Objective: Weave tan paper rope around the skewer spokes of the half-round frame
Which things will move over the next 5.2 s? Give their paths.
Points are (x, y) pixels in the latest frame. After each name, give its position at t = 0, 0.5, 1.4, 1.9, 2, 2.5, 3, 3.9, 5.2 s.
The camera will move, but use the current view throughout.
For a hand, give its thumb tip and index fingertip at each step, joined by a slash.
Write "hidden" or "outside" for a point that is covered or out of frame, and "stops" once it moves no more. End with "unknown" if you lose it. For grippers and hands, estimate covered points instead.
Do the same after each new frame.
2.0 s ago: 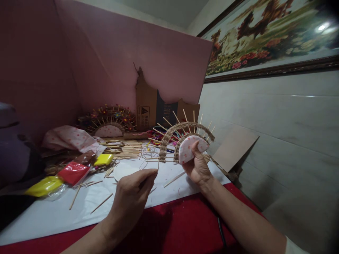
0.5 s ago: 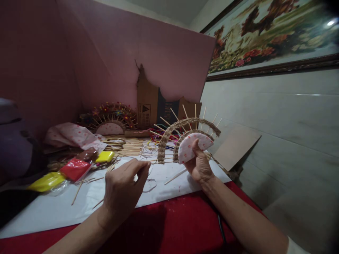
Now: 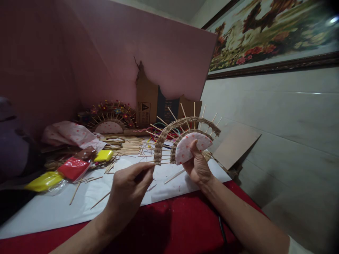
half-round woven skewer frame: (185, 137) (185, 138) (181, 138) (183, 138) (183, 138) (182, 138) (185, 136) (178, 135) (174, 138)
tan paper rope: (154, 164) (148, 161) (149, 173) (152, 163) (152, 163) (152, 163) (151, 160) (144, 162) (144, 162)
left hand: (151, 171)/(156, 168) (145, 160)/(145, 162) (157, 168)/(152, 173) (153, 168)/(155, 164) (153, 168)/(155, 164) (153, 162)/(153, 169) (153, 160)/(153, 165) (145, 158)/(143, 159) (148, 160)/(143, 167)
right hand: (194, 140)/(190, 139) (193, 139)/(189, 140) (191, 142)/(186, 142) (192, 140)/(188, 141) (192, 141)/(188, 141) (193, 142)/(187, 142) (183, 147)/(174, 149) (168, 146)/(164, 145) (170, 150)/(164, 149)

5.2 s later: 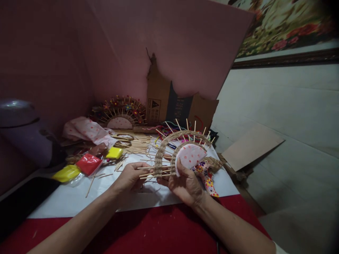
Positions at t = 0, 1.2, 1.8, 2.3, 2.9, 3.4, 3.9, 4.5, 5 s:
half-round woven skewer frame: (182, 148) (181, 147) (180, 148) (179, 148) (178, 149) (178, 149) (177, 149) (177, 148) (173, 149)
tan paper rope: (150, 169) (148, 161) (144, 159) (149, 168) (149, 167) (149, 168) (143, 161) stops
left hand: (154, 168)/(148, 174) (144, 166)/(145, 166) (141, 160)/(138, 160) (153, 168)/(150, 171) (153, 169)/(149, 171) (153, 168)/(148, 172) (145, 158)/(136, 167) (147, 163)/(146, 168) (142, 164)/(143, 164)
right hand: (176, 161)/(170, 157) (171, 163)/(164, 161) (174, 162)/(169, 162) (175, 163)/(164, 164) (174, 163)/(163, 162) (174, 162)/(162, 163) (173, 163)/(162, 163) (170, 163)/(161, 165) (167, 167)/(156, 170)

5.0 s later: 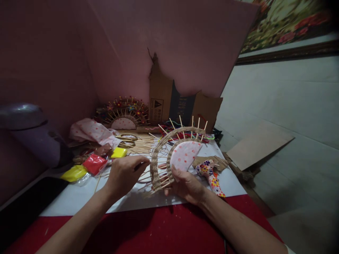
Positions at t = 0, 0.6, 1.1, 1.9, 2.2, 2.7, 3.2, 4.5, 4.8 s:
half-round woven skewer frame: (176, 148) (176, 150) (175, 151) (172, 152) (169, 153) (165, 158) (168, 161) (162, 166) (161, 163)
tan paper rope: (149, 162) (144, 156) (150, 164) (145, 157) (147, 162) (143, 164) (140, 158) hidden (139, 160)
left hand: (146, 163)/(147, 164) (143, 157)/(143, 158) (153, 164)/(151, 169) (144, 158)/(144, 160) (145, 162)/(148, 164) (145, 162)/(140, 165) (139, 156)/(139, 158) unknown
right hand: (171, 167)/(160, 169) (178, 165)/(164, 169) (177, 166)/(163, 170) (173, 168)/(162, 173) (170, 170)/(161, 177) (172, 177)/(159, 185) (177, 173)/(164, 183) (174, 183)/(163, 193) (170, 182)/(159, 190)

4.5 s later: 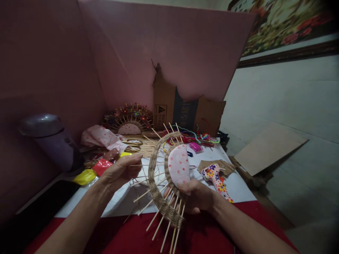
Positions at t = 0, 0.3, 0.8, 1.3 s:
half-round woven skewer frame: (167, 169) (167, 167) (165, 171) (166, 177)
right hand: (180, 187)/(169, 197) (175, 185)/(166, 193) (175, 188)/(165, 196) (186, 198)/(174, 204)

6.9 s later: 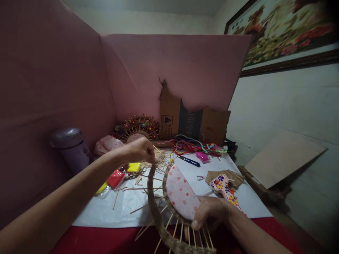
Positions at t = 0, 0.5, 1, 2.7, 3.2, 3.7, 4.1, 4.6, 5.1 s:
half-round woven skewer frame: (168, 198) (169, 199) (170, 201) (170, 203) (190, 231) (195, 238) stops
tan paper rope: (155, 161) (156, 152) (152, 147) (153, 160) (173, 177) (170, 171) (174, 184) (174, 184) (175, 175)
left hand: (157, 162)/(151, 162) (154, 151)/(155, 151) (153, 145)/(152, 147) (149, 158)/(153, 159) (169, 174)/(173, 176) (167, 169)/(171, 170) (176, 185)/(174, 186) (177, 186)/(174, 188) (176, 176)/(174, 176)

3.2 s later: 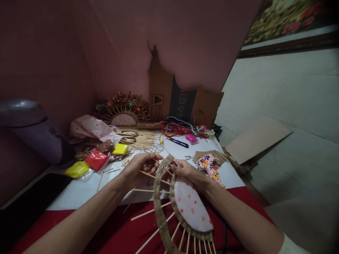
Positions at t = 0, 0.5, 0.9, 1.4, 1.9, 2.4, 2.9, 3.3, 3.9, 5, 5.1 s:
half-round woven skewer frame: (175, 206) (179, 212) (178, 210) (179, 211) (179, 210) (178, 211) (178, 212) (178, 210) stops
tan paper rope: (160, 159) (158, 153) (161, 165) (161, 165) (163, 156) (164, 155) (168, 160) (167, 161) (167, 161) (159, 163) (159, 163)
left hand: (157, 155)/(160, 158) (154, 151)/(159, 152) (163, 166)/(161, 167) (164, 167)/(161, 169) (164, 158)/(162, 158) (165, 154)/(164, 153) (167, 157)/(166, 159) (165, 158)/(163, 160) (166, 158)/(165, 161) (157, 163)/(158, 165) (157, 163)/(158, 166)
right hand: (172, 167)/(163, 167) (170, 174)/(165, 176) (169, 176)/(165, 178) (169, 169)/(166, 172) (170, 170)/(165, 172) (167, 174)/(163, 175) (167, 172)/(162, 166) (167, 171)/(165, 170) (167, 167)/(163, 173) (169, 169)/(161, 167) (169, 168)/(161, 167)

